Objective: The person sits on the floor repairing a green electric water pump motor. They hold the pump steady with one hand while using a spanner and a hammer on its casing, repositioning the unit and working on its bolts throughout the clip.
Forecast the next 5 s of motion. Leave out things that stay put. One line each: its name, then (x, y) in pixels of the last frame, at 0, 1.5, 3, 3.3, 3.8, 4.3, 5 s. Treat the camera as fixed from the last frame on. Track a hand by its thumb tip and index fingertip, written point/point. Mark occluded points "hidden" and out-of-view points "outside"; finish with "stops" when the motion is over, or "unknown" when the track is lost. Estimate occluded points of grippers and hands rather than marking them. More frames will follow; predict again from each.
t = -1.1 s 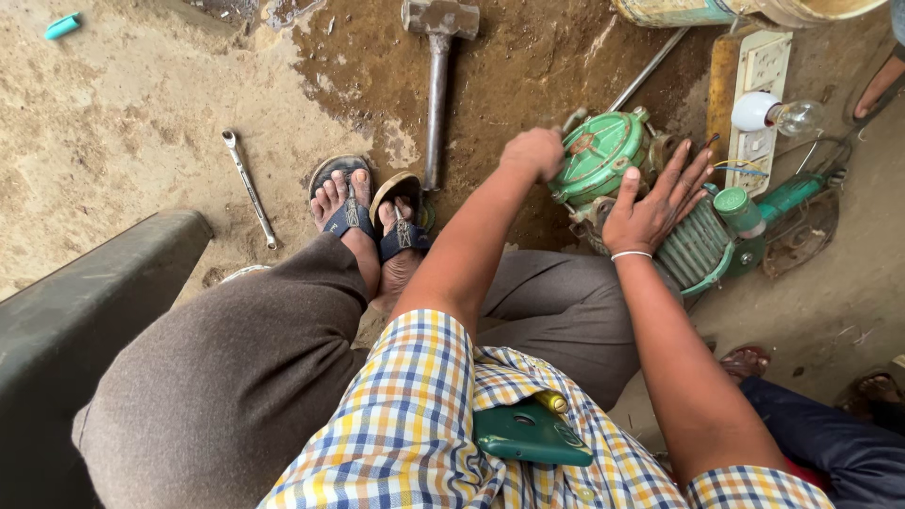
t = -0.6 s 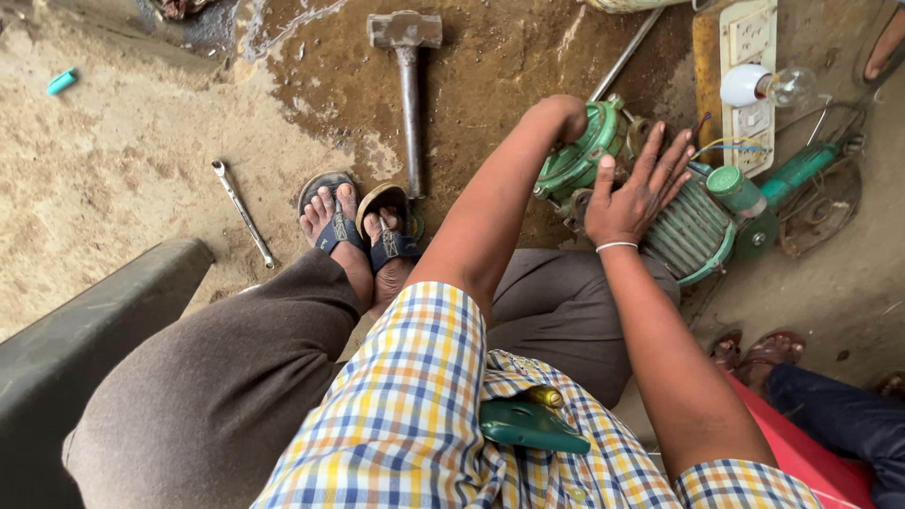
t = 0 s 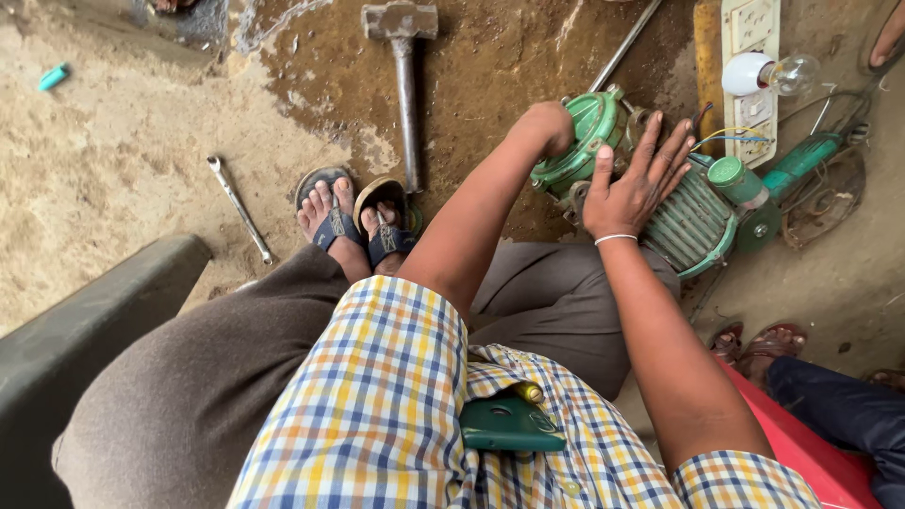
silver ring spanner: hidden (619, 99) hidden hidden (542, 128) (506, 111) (489, 203)
left hand: (558, 144)/(560, 139) (584, 136)/(592, 132) (571, 131)/(580, 122) (583, 118)/(589, 113) (509, 157)/(541, 121) (501, 137)/(497, 116) (359, 192)/(365, 93)
right hand: (604, 147)/(661, 114) (609, 148)/(667, 115) (610, 148)/(668, 115) (608, 147)/(665, 113) (613, 147)/(671, 113) (602, 133)/(665, 100) (600, 116)/(670, 93)

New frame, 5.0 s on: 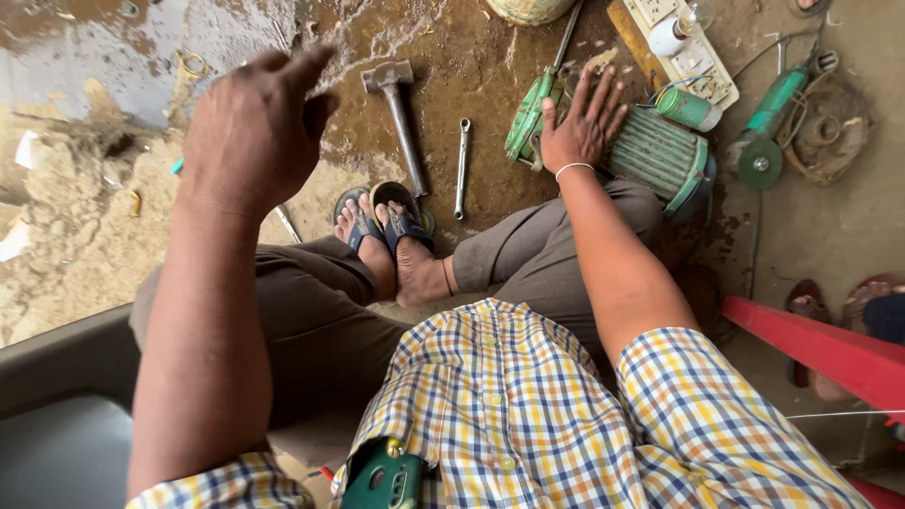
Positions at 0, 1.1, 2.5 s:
left hand: (330, 104)/(322, 40) (372, 164)/(384, 103) (372, 195)/(382, 122)
right hand: (549, 95)/(598, 61) (534, 100)/(575, 61) (531, 105)/(590, 71)

